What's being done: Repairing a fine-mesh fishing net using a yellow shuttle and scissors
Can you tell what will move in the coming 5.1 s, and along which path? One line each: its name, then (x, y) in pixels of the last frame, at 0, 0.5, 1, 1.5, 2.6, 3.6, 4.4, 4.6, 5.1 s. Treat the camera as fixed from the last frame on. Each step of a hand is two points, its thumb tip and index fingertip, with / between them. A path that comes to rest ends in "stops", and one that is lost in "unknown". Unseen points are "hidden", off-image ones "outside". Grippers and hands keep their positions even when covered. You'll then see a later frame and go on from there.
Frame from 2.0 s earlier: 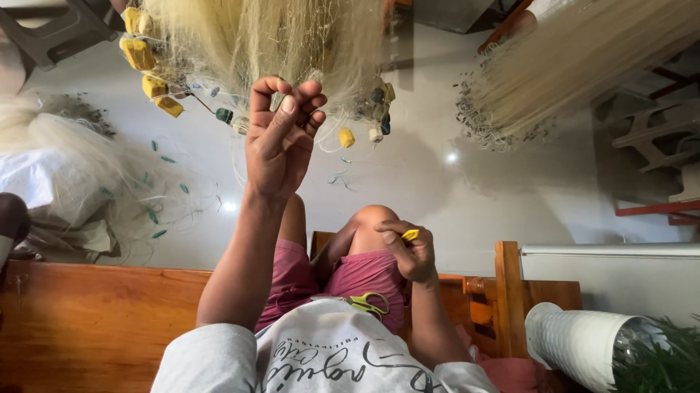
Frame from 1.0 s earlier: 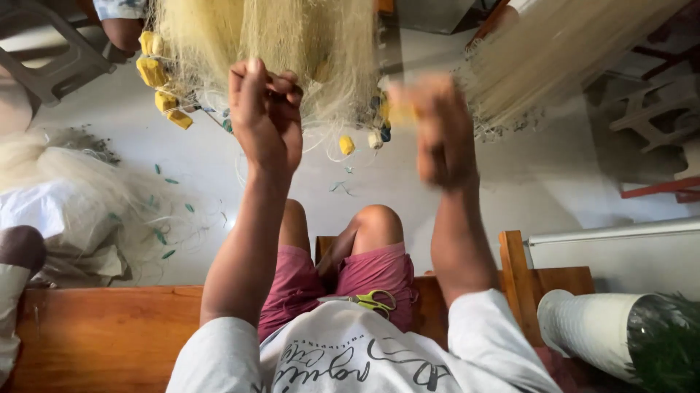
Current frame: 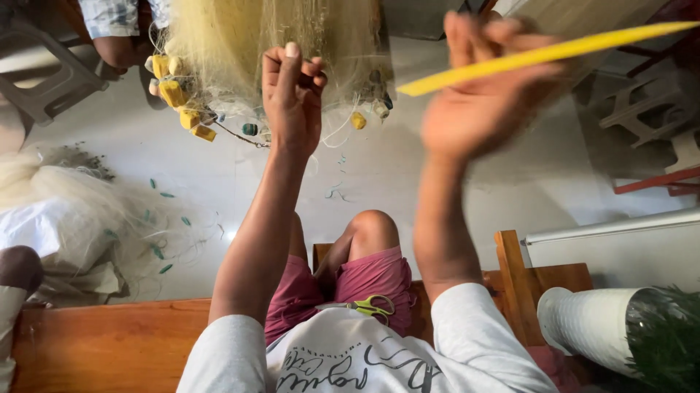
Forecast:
yellow netting shuttle: (547, 55) (435, 149) (379, 203) (408, 241) (362, 51) (387, 82) (377, 76) (379, 76) (387, 77)
fine-mesh fishing net with yellow floats: (273, 57) (272, 61) (264, 57) (256, 67) (245, 71) (267, 78) (277, 75) (269, 74) (251, 78)
left hand: (292, 51)/(290, 62) (290, 64)/(267, 66) (278, 84)/(279, 71) (255, 103)/(225, 96) (317, 96)/(268, 95) (313, 114)/(293, 112) (323, 107)/(307, 104) (332, 100)/(297, 97) (321, 96)/(294, 99)
right hand: (506, 64)/(509, 59) (423, 160)/(429, 159) (366, 210)/(376, 229) (377, 243)/(372, 254) (321, 64)/(321, 75) (358, 88)/(359, 98) (358, 82)/(344, 92) (347, 80)/(345, 90) (359, 77)/(355, 83)

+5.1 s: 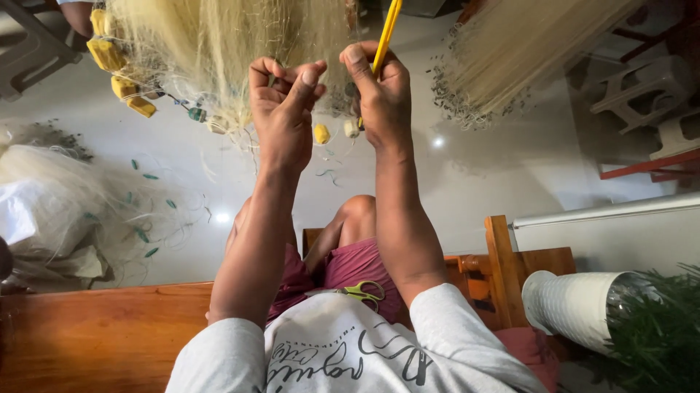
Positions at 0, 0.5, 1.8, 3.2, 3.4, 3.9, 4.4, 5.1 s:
yellow netting shuttle: (381, 52) (374, 51) (475, 50) (423, 165) (381, 222) (399, 66) (368, 50) (408, 103)
fine-mesh fishing net with yellow floats: (232, 49) (223, 48) (250, 50) (241, 49) (246, 50) (242, 48) (245, 42) (254, 46)
left hand: (309, 71)/(280, 75) (296, 74)/(275, 80) (266, 92)/(276, 79) (336, 99)/(320, 80) (337, 97)/(323, 79) (309, 69)/(319, 74) (306, 63)/(317, 69) (325, 72)/(327, 69)
right hand: (351, 51)/(346, 58) (343, 61)/(342, 71) (477, 68)/(472, 23) (413, 183)/(414, 169) (369, 231)/(365, 221) (403, 62)/(405, 37) (370, 30)/(374, 29) (390, 135)/(387, 113)

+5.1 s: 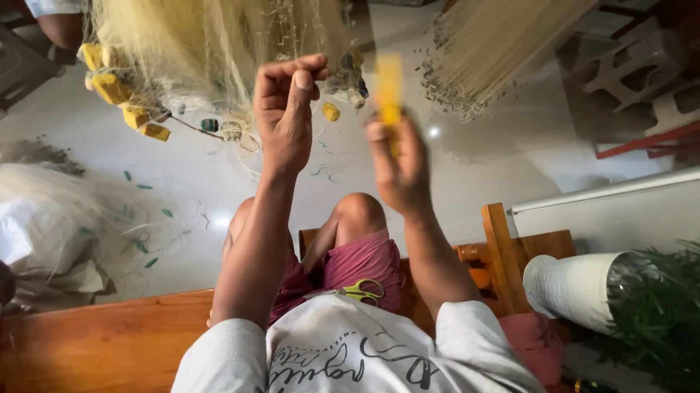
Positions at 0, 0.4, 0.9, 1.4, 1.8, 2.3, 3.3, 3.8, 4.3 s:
yellow netting shuttle: (389, 104) (276, 226) (254, 248) (307, 270) (346, 69) (313, 42) (469, 148) (408, 226) (425, 206)
fine-mesh fishing net with yellow floats: (224, 55) (233, 54) (236, 55) (227, 51) (203, 52) (195, 47) (244, 52) (255, 51) (245, 49)
left hand: (301, 78)/(303, 73) (325, 87)/(308, 81) (322, 90)/(301, 88) (306, 98)/(292, 88) (235, 67)/(243, 75) (232, 61)/(250, 72) (310, 72)/(319, 75) (339, 42)/(371, 57) (303, 60)/(312, 49)
right hand: (373, 138)/(369, 115) (283, 222)/(264, 190) (269, 238)/(245, 201) (314, 244)/(283, 229) (363, 50)/(350, 29) (307, 22)/(322, 29) (466, 170)/(471, 158) (386, 225)/(378, 221) (404, 206)/(395, 200)

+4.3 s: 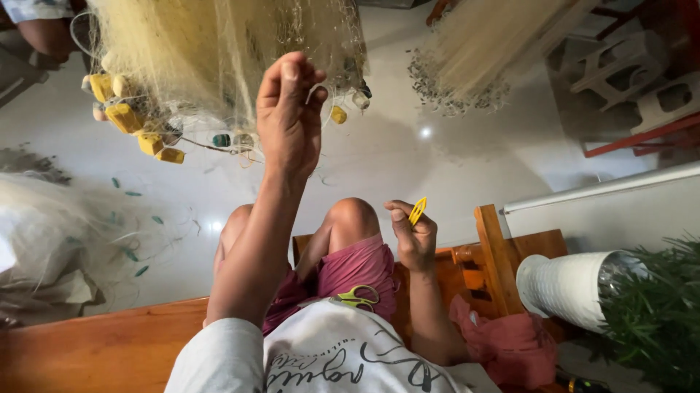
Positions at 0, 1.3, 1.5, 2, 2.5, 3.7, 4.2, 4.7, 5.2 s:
yellow netting shuttle: (417, 213) (343, 115) (317, 66) (228, 356) (331, 101) (285, 213) (322, 237) (365, 262) (334, 258)
fine-mesh fishing net with yellow floats: (230, 61) (197, 59) (188, 58) (190, 50) (193, 56) (198, 59) (203, 63) (200, 68) (196, 67)
left hand: (290, 71)/(298, 60) (308, 114)/(252, 91) (306, 120)/(255, 98) (290, 100)/(248, 82) (243, 108)/(231, 83) (273, 98)/(241, 93) (270, 104)/(240, 99) (274, 113)/(250, 104) (295, 117)/(255, 96)
right hand: (396, 213)/(386, 207) (372, 112)/(366, 98) (328, 52)/(338, 38) (251, 260)/(228, 259) (351, 108)/(345, 91) (297, 209)/(272, 192) (325, 233)/(301, 217) (336, 248)/(320, 235) (333, 269)/(302, 221)

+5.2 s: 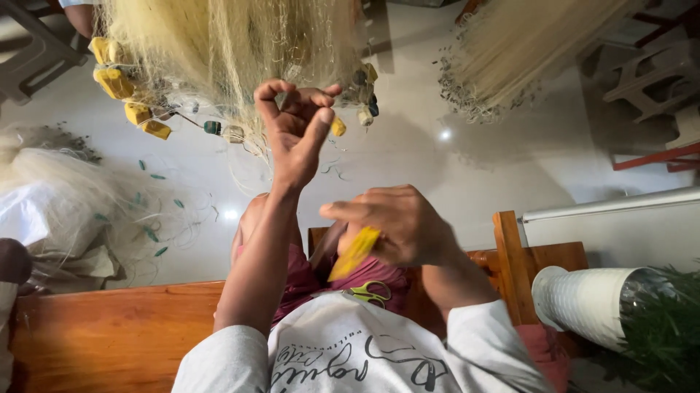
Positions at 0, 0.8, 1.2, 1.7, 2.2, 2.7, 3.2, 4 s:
yellow netting shuttle: (358, 250) (338, 55) (491, 33) (438, 153) (355, 236) (329, 232) (362, 241) (342, 65)
fine-mesh fishing net with yellow floats: (235, 55) (235, 38) (249, 40) (252, 51) (251, 57) (228, 50) (224, 44) (225, 39)
left hand: (326, 109)/(288, 86) (293, 51)/(304, 52) (315, 38)/(326, 44) (303, 57)/(306, 56) (280, 92)/(283, 85) (231, 89)/(243, 86) (301, 99)/(268, 85) (342, 111)/(303, 79)
right hand: (358, 260)/(328, 212) (331, 69)/(340, 25) (437, 51)/(420, 26) (434, 160)/(435, 147) (365, 224)/(334, 212) (334, 225)/(303, 216) (341, 234)/(326, 210) (321, 74)/(314, 27)

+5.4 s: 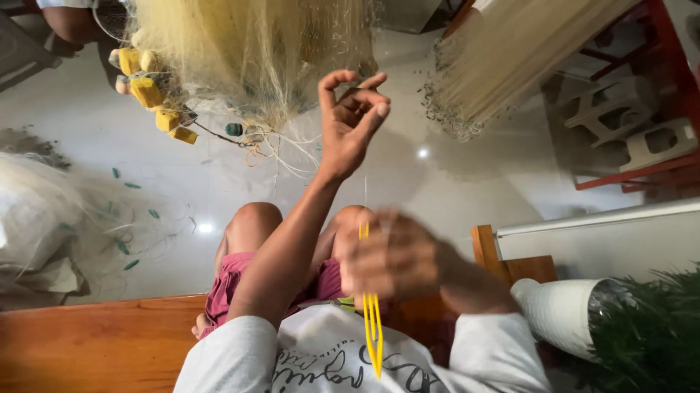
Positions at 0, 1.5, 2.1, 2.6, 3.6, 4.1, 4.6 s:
yellow netting shuttle: (371, 300) (351, 181) (356, 225) (426, 216) (403, 76) (346, 86) (560, 179)
fine-mesh fishing net with yellow floats: (249, 55) (249, 55) (248, 59) (261, 61) (255, 60) (262, 59) (267, 61)
left hand: (385, 106)/(355, 81) (329, 103)/(315, 92) (320, 106)/(311, 100) (331, 108)/(330, 102) (319, 77)/(339, 95) (325, 78)/(345, 93) (354, 85)/(370, 102)
right hand: (363, 286)/(352, 280) (345, 180)/(330, 160) (356, 217)/(335, 199) (378, 196)/(377, 182) (387, 77)/(388, 64) (352, 102)/(348, 53) (530, 156)/(495, 130)

